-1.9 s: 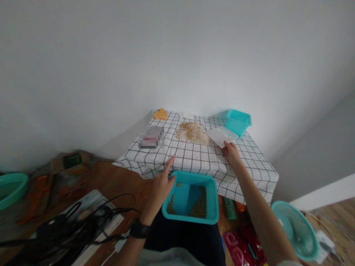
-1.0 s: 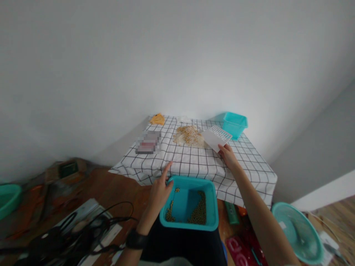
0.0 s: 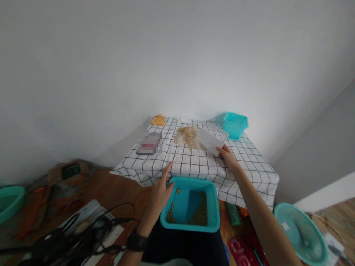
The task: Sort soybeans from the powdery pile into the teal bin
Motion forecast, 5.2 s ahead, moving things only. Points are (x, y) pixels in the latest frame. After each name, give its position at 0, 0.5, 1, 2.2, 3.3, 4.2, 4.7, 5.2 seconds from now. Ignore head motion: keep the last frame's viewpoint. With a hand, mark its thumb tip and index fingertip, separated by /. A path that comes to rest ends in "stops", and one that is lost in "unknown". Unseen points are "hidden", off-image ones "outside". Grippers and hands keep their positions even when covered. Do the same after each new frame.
teal bin with soybeans: (191, 205) (190, 205) (185, 203) (188, 198) (185, 200) (178, 199) (177, 200) (182, 197)
white slotted plastic scraper: (213, 138) (211, 137) (201, 145) (201, 151) (214, 152) (195, 149) (202, 142) (211, 140)
left hand: (172, 181)/(171, 164) (171, 181)/(171, 164) (167, 178)/(171, 163) (167, 176)/(170, 163) (167, 174)/(169, 162) (160, 176)/(162, 163) (162, 174)/(162, 162) (166, 171)/(169, 165)
right hand: (216, 148)/(214, 143) (217, 148)/(216, 142) (212, 153)/(210, 148) (213, 156)/(210, 150) (224, 161)/(221, 156) (207, 157)/(205, 153) (212, 151)/(210, 145) (220, 147)/(218, 143)

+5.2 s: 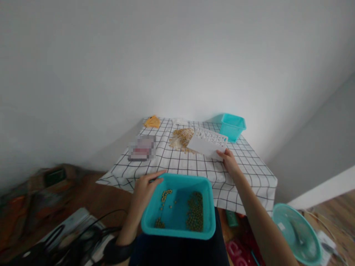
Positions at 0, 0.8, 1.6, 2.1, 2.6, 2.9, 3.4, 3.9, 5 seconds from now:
teal bin with soybeans: (180, 206) (180, 209) (180, 209) (182, 207) (181, 208) (182, 209) (182, 210) (183, 213) (180, 215)
white slotted plastic scraper: (209, 143) (204, 148) (203, 151) (203, 151) (203, 150) (203, 151) (203, 151) (202, 151) (203, 155)
right hand: (218, 151)/(216, 146) (215, 155)/(211, 151) (214, 156)/(211, 153) (214, 156)/(211, 153) (214, 155)/(211, 153) (214, 155)/(211, 153) (214, 157)/(210, 154) stops

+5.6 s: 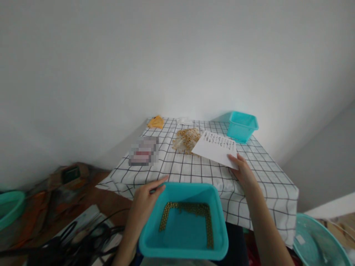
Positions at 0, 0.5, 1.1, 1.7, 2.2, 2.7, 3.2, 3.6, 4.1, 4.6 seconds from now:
white slotted plastic scraper: (216, 148) (217, 147) (227, 145) (227, 145) (223, 144) (221, 143) (216, 143) (217, 142) (210, 146) (209, 146)
right hand: (228, 156)/(227, 152) (229, 156)/(227, 151) (236, 152)/(234, 151) (232, 153)/(230, 146) (227, 154)/(225, 148) (225, 155)/(224, 148) (224, 156)/(221, 148) (226, 156)/(223, 148) (223, 158)/(219, 152) (223, 159)/(219, 153)

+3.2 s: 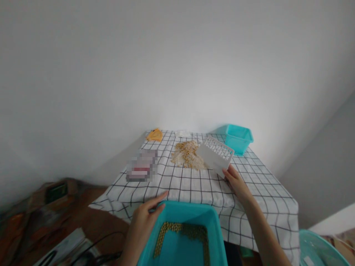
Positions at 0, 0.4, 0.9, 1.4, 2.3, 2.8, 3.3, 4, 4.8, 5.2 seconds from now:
teal bin with soybeans: (183, 238) (183, 239) (184, 241) (185, 243) stops
white slotted plastic scraper: (215, 155) (216, 155) (209, 158) (208, 158) (207, 161) (206, 161) (206, 161) (206, 161) (205, 164) (203, 167)
right hand: (223, 168)/(220, 160) (225, 168)/(222, 160) (222, 171)/(218, 164) (222, 171)/(218, 165) (222, 172)/(218, 166) (222, 172)/(217, 166) (222, 173)/(217, 166) (222, 172)/(218, 165) (222, 174)/(217, 167) (221, 176)/(215, 170)

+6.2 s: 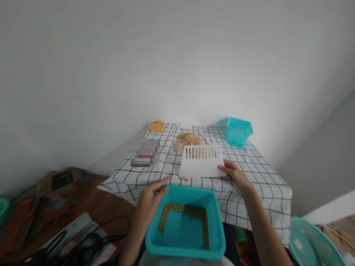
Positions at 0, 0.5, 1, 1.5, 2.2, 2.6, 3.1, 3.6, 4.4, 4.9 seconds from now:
white slotted plastic scraper: (202, 162) (209, 155) (215, 148) (212, 151) (211, 152) (208, 156) (206, 153) (202, 153) (209, 149) (222, 145)
right hand: (219, 168)/(214, 163) (225, 161)/(220, 156) (228, 158)/(226, 151) (226, 158)/(225, 151) (225, 159)/(223, 152) (223, 161)/(219, 156) (221, 164)/(217, 155) (217, 169)/(212, 156) (223, 162)/(220, 155) (227, 158)/(226, 151)

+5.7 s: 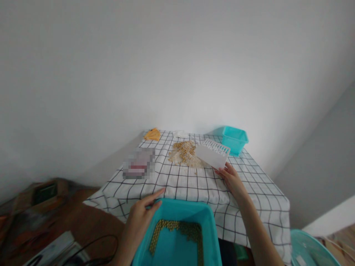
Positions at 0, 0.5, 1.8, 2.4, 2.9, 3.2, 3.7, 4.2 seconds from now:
white slotted plastic scraper: (213, 154) (211, 154) (213, 154) (212, 153) (209, 154) (207, 154) (202, 157) (201, 158)
right hand: (220, 168)/(218, 160) (219, 170)/(218, 161) (219, 169)/(217, 159) (218, 170)/(217, 160) (218, 172)/(216, 162) (218, 171)/(217, 162) (217, 174)/(214, 164) (216, 174)/(213, 165)

